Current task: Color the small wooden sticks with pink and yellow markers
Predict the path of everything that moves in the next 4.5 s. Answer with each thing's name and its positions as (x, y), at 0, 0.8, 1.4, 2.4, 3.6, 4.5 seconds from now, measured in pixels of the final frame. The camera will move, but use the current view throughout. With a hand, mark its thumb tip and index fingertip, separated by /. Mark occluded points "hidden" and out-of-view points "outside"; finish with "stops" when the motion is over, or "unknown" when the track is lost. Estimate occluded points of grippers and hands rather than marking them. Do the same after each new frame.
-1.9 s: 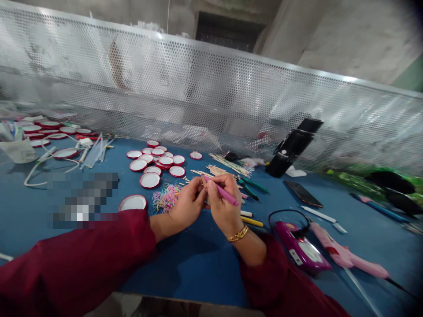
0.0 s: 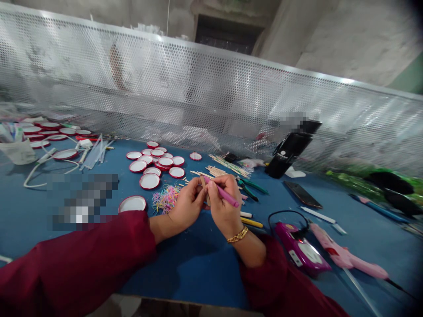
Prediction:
right hand: (212, 182)/(213, 184) (212, 183)/(212, 185) (212, 181)/(212, 184) (210, 183)/(211, 185) (212, 183)/(212, 185) (218, 180)/(216, 173)

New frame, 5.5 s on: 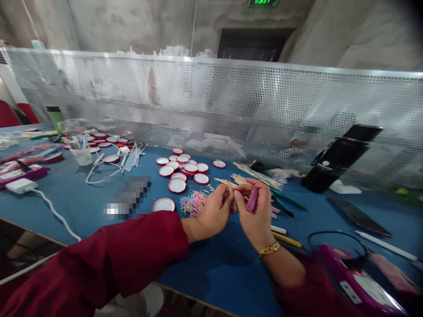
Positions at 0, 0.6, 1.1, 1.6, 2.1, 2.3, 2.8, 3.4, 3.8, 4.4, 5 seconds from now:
left hand: (237, 194)/(236, 196) (238, 198)/(239, 194) (235, 197)/(235, 188) (236, 195)/(237, 191) (235, 196)/(237, 190) (235, 196)/(237, 191) (236, 195)/(238, 188) (234, 193)/(235, 192) (234, 192)/(237, 205) (237, 194)/(237, 204) (242, 201)/(240, 208)

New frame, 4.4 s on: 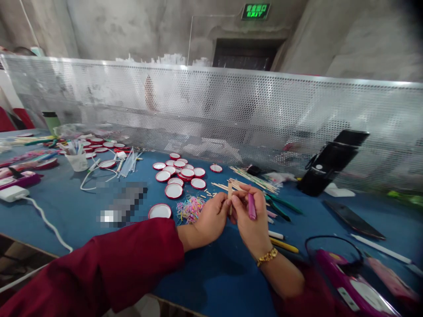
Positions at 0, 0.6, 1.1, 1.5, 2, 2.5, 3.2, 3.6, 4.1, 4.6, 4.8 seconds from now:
pink marker: (252, 206) (251, 205) (253, 205) (262, 200) (253, 210) stops
small wooden stick: (230, 195) (230, 199) (230, 198) (228, 200) (230, 207) (227, 201) stops
left hand: (233, 199)/(232, 209) (237, 206)/(236, 213) (238, 207)/(241, 211) (236, 204)/(235, 207) (236, 203)/(236, 213) stops
right hand: (234, 196)/(241, 187) (233, 197)/(240, 188) (233, 198)/(241, 188) (260, 193)/(246, 183) (239, 199)/(243, 198) (235, 196)/(238, 202) stops

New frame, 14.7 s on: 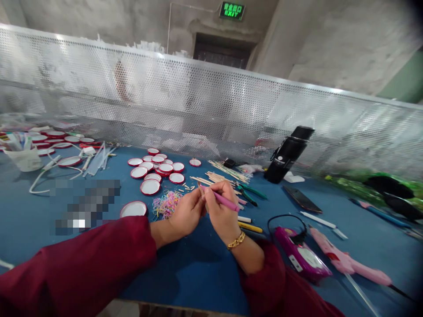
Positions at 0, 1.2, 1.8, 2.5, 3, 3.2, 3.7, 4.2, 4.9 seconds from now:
left hand: (208, 195)/(207, 204) (207, 194)/(208, 203) (207, 195)/(208, 202) (208, 195)/(208, 203) (208, 195)/(208, 204) (208, 196)/(207, 203) (207, 194)/(208, 203) (204, 191)/(212, 195) (204, 194)/(211, 195)
right hand: (208, 188)/(210, 193) (210, 187)/(212, 191) (209, 187)/(211, 192) (208, 187)/(211, 193) (208, 187)/(210, 193) (208, 187)/(210, 192) (218, 183)/(216, 179) (206, 187)/(210, 180) (204, 187)/(205, 183)

